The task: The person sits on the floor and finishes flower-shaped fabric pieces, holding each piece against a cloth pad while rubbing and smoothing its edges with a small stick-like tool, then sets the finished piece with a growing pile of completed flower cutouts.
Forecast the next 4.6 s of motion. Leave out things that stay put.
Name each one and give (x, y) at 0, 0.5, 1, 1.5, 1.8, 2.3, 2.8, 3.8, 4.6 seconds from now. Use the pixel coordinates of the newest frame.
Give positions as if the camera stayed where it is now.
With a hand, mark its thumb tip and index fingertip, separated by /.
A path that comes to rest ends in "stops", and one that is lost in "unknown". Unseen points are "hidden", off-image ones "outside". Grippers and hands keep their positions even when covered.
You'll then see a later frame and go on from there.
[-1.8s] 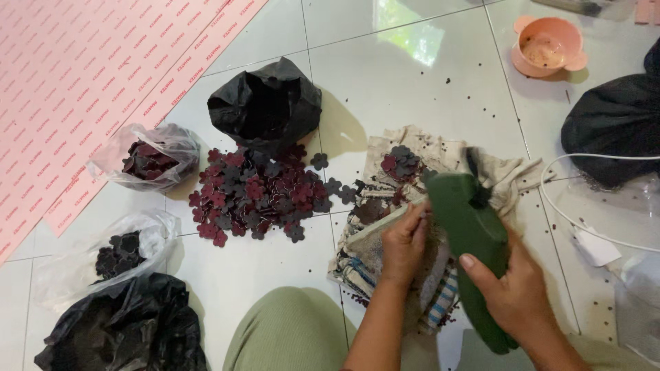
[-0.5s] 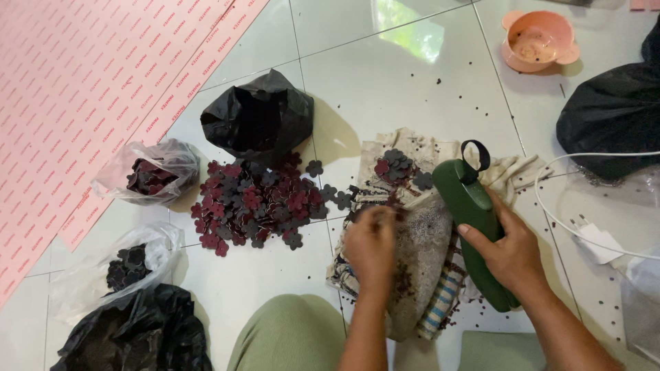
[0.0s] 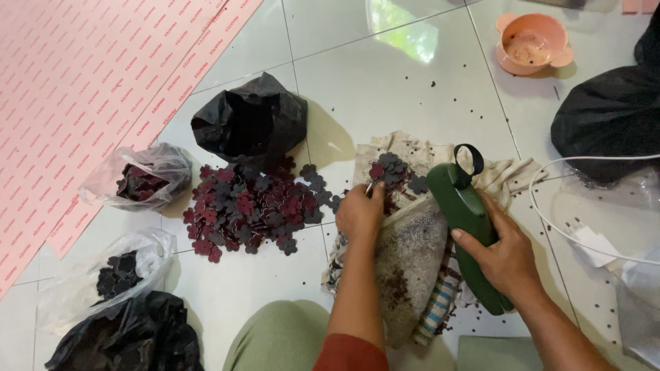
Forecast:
green plastic shoe last with black loop: (469, 232) (467, 231) (465, 231) (463, 230) (464, 231) (464, 230) (465, 233) (575, 339) (443, 262)
thin metal punch tool: (369, 189) (375, 186) (377, 199) (381, 217) (379, 218) (382, 219) (397, 223) (422, 224) hidden
maroon flower cutout: hidden hidden (386, 208) (410, 232) stops
left hand: (382, 185)/(370, 191) (382, 193)/(372, 180) (389, 204)/(385, 202) (386, 215)/(391, 208) (380, 218)/(380, 205) (386, 219)/(387, 211) (403, 229)/(406, 219) (418, 239)/(424, 221) (420, 238)/(425, 226)
right hand: (456, 233)/(481, 188) (454, 233)/(480, 188) (453, 232)/(480, 188) (451, 232)/(478, 185) (451, 234)/(479, 186) (451, 236)/(478, 189) (453, 239)/(482, 191) (517, 301)/(560, 215) (441, 280)/(458, 231)

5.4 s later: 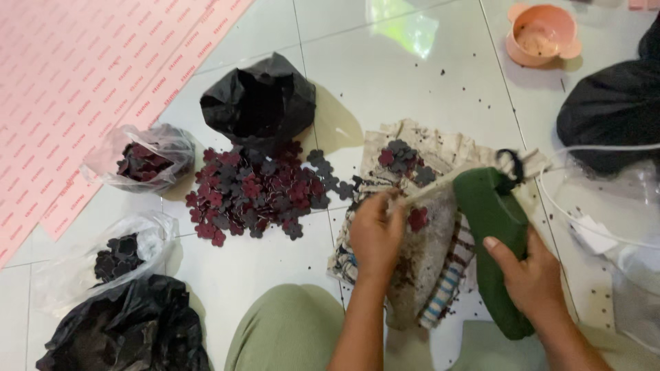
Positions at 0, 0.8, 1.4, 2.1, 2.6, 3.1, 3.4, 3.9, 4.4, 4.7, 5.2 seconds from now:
green plastic shoe last with black loop: (496, 245) (488, 226) (486, 224) (484, 223) (493, 243) (462, 271) (517, 273) (475, 270) (481, 266) (490, 238) (484, 236)
thin metal punch tool: (391, 205) (396, 213) (387, 208) (395, 212) (423, 219) (427, 220) (429, 220) (410, 213) (414, 218) (417, 221) (358, 173)
left hand: (398, 208)/(395, 198) (409, 214)/(395, 213) (393, 212)/(392, 204) (402, 215)/(402, 209) (422, 229)/(423, 216) (425, 240)/(429, 220) (425, 228)/(429, 216) (413, 219)/(416, 210) (397, 215)/(391, 202) (419, 228)/(417, 215) (365, 172)/(355, 164)
right hand: (491, 240)/(503, 221) (479, 220)/(500, 197) (478, 221)/(496, 198) (475, 223)/(500, 194) (486, 276)/(519, 223) (464, 282)/(490, 231) (461, 289)/(488, 234) (460, 280)/(489, 240) (474, 265)/(494, 231) (481, 232)/(499, 206) (473, 230)/(497, 199)

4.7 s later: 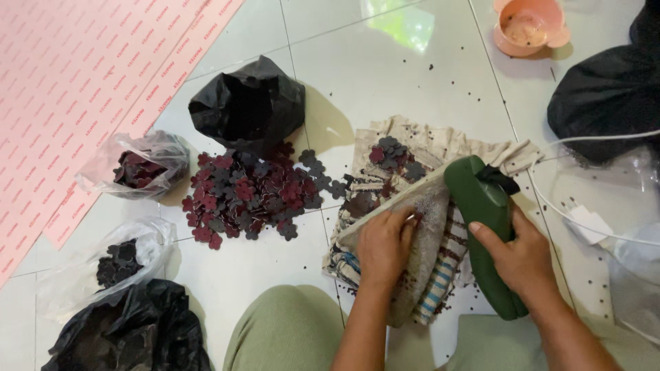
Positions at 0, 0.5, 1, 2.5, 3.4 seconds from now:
green plastic shoe last with black loop: (486, 232) (479, 229) (476, 226) (474, 223) (443, 234)
thin metal punch tool: (411, 217) (352, 171) (373, 168) (387, 200) hidden
maroon flower cutout: (376, 155) (376, 155) (377, 163) (412, 213) hidden
left hand: (413, 224)/(412, 211) (358, 170)/(348, 163) (383, 166)/(378, 161) (394, 202)/(395, 189) (421, 223)/(423, 210)
right hand: (476, 226)/(494, 199) (468, 225)/(492, 192) (466, 223)/(489, 186) (462, 223)/(485, 185) (446, 263)/(471, 204)

